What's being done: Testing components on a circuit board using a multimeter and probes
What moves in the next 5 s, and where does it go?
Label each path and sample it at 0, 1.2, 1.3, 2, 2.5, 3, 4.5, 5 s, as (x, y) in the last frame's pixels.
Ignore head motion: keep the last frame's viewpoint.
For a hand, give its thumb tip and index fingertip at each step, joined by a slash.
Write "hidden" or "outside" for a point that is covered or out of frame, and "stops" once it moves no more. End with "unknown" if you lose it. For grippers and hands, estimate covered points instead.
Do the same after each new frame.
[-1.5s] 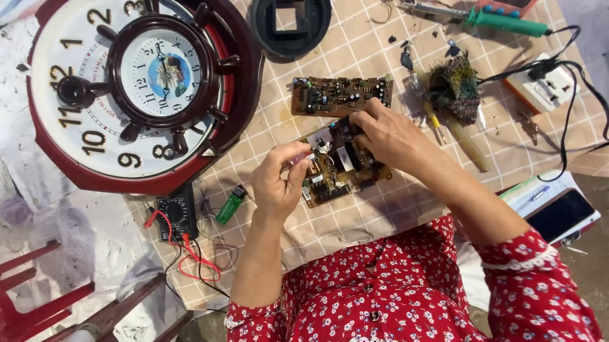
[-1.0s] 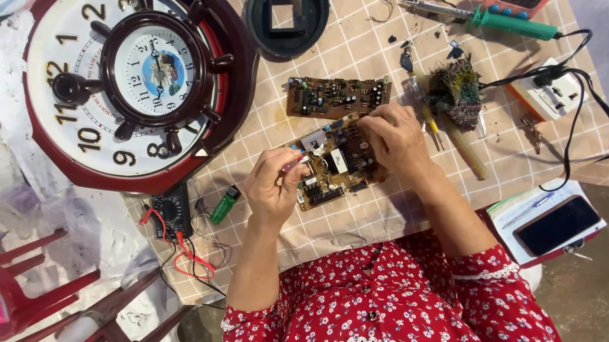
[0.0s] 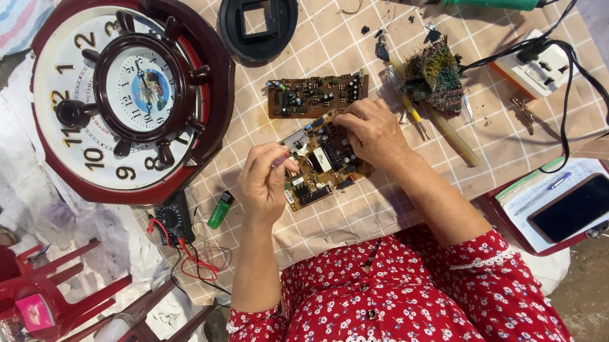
small screwdriver with pink and red handle: (282, 159) (284, 157) (284, 160) (300, 172) (381, 111) (374, 117) hidden (345, 133)
left hand: (279, 163)/(288, 152) (280, 160)/(288, 148) (290, 159)/(286, 153) (312, 176)/(313, 168) (295, 137)/(293, 145) (294, 137)/(289, 146) (358, 134)/(367, 106) (351, 136)/(355, 119)
right hand: (349, 123)/(338, 122) (347, 123)/(340, 121) (347, 123)/(339, 122) (320, 162)/(305, 146) (372, 119)/(366, 116) (372, 124)/(368, 121) (342, 131)/(348, 137) (341, 133)/(336, 132)

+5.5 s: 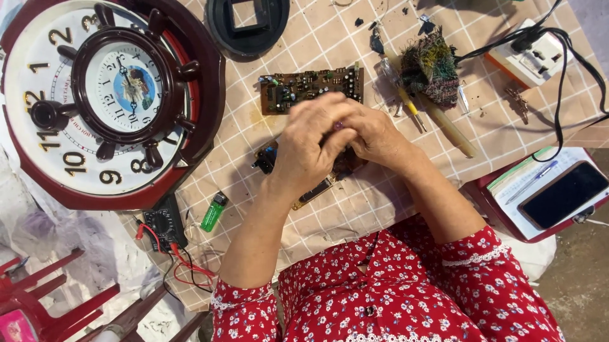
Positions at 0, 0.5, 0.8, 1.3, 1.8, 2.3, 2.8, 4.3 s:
left hand: (353, 133)/(353, 113) (361, 139)/(359, 120) (346, 123)/(337, 116) (341, 125)/(339, 124) (358, 125)/(349, 121) (355, 120)/(345, 119) (357, 120)/(349, 118) (337, 129)/(336, 123)
right hand: (334, 128)/(338, 127) (344, 138)/(326, 121) (340, 127)/(330, 111) (387, 85)/(373, 81) (382, 91)/(363, 88) (381, 89)/(363, 89) (377, 91)/(364, 92) (372, 96)/(360, 96)

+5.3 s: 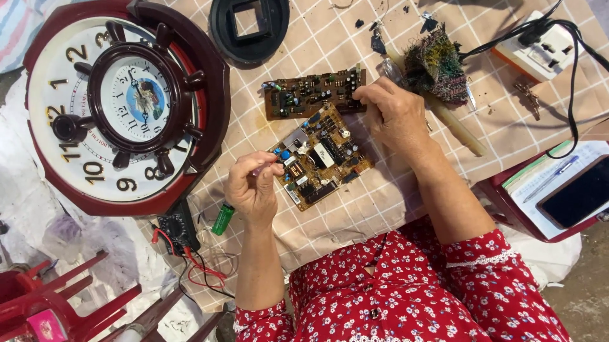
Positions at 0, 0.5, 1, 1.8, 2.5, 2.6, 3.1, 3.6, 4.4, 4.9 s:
square yellow-brown power circuit board: (321, 158) (321, 158) (321, 158) (321, 158) (321, 158) (321, 158) (328, 160) (335, 160) (338, 160) (329, 159)
small screwdriver with pink and red handle: (265, 168) (270, 171) (272, 172) (277, 169) (278, 167) (280, 169) (286, 176) (289, 172) (287, 170) (282, 165)
left hand: (267, 168)/(263, 164) (272, 171)/(268, 166) (277, 172)/(273, 168) (290, 162)/(284, 162) (292, 159)/(288, 155) (289, 163)/(289, 158) (289, 176)/(296, 168) (299, 176)/(297, 169) (296, 172)/(298, 164) (295, 167)/(284, 162)
right hand: (371, 95)/(357, 99) (371, 96)/(357, 100) (369, 96)/(356, 99) (368, 97)/(357, 99) (365, 101)/(354, 97) (366, 101)/(356, 100) (359, 107)/(352, 109) (353, 114)/(350, 115) (417, 110)/(414, 91) (369, 159)/(354, 158)

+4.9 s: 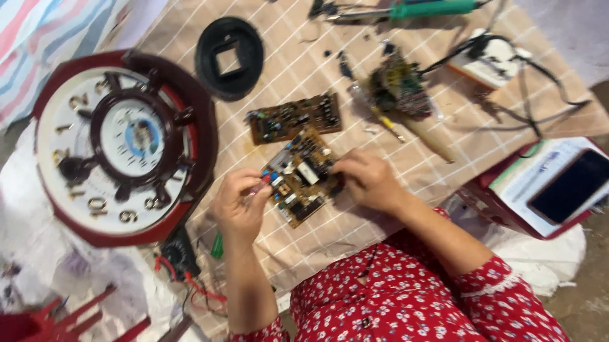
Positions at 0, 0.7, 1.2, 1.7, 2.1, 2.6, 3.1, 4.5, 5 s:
square yellow-brown power circuit board: (304, 176) (300, 175) (300, 173) (301, 173) (302, 174) (303, 167) (304, 174) (295, 177) (270, 196)
small screwdriver with pink and red handle: (259, 185) (259, 187) (261, 185) (261, 185) (273, 180) hidden hidden (244, 216) (197, 214)
left hand: (270, 186)/(261, 182) (276, 187)/(264, 183) (269, 184)/(264, 178) (269, 185)/(268, 179) (284, 176)/(278, 172) (325, 194)/(335, 167) (288, 182)/(289, 183) (234, 192)/(249, 183) (173, 213)/(157, 198)
right hand: (346, 173)/(331, 173) (346, 168)/(331, 171) (344, 168)/(330, 171) (345, 167)/(330, 169) (338, 172)/(330, 174) (326, 185)/(323, 181) (332, 173)/(328, 173) (341, 169)/(329, 172) (335, 167)/(320, 174)

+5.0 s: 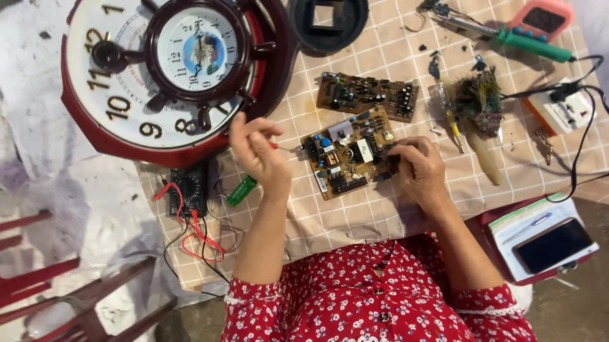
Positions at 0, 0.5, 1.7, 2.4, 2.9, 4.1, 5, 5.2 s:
square yellow-brown power circuit board: (352, 153) (349, 154) (350, 165) (349, 164) (351, 183) (352, 163) stops
small screwdriver with pink and red handle: (273, 145) (280, 145) (293, 152) (283, 158) (287, 169) (291, 145) (286, 146) (279, 146)
left hand: (251, 134)/(239, 113) (279, 130)/(286, 113) (299, 148)/(304, 141) (294, 148)/(291, 145) (272, 167)/(277, 147) (305, 142)/(300, 141) (299, 137)/(289, 142) (290, 139)/(280, 142)
right hand: (405, 152)/(391, 153) (403, 150)/(389, 154) (390, 164)/(387, 136) (392, 164)/(386, 149) (388, 178)/(385, 162) (395, 161)/(386, 147) stops

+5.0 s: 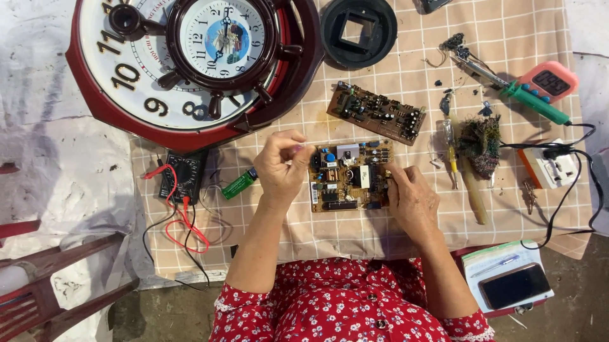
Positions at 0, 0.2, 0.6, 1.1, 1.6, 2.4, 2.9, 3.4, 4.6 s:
small screwdriver with pink and red handle: (296, 150) (289, 149) (300, 149) (297, 152) (308, 154) (304, 157) (302, 155) (307, 152) hidden
left hand: (311, 144)/(299, 147) (301, 144)/(291, 144) (310, 149)/(304, 145) (304, 152)/(305, 148) (309, 153)/(317, 152) (319, 158)/(310, 151) (316, 156)/(307, 151) (307, 150)/(311, 147) (311, 165)/(306, 158)

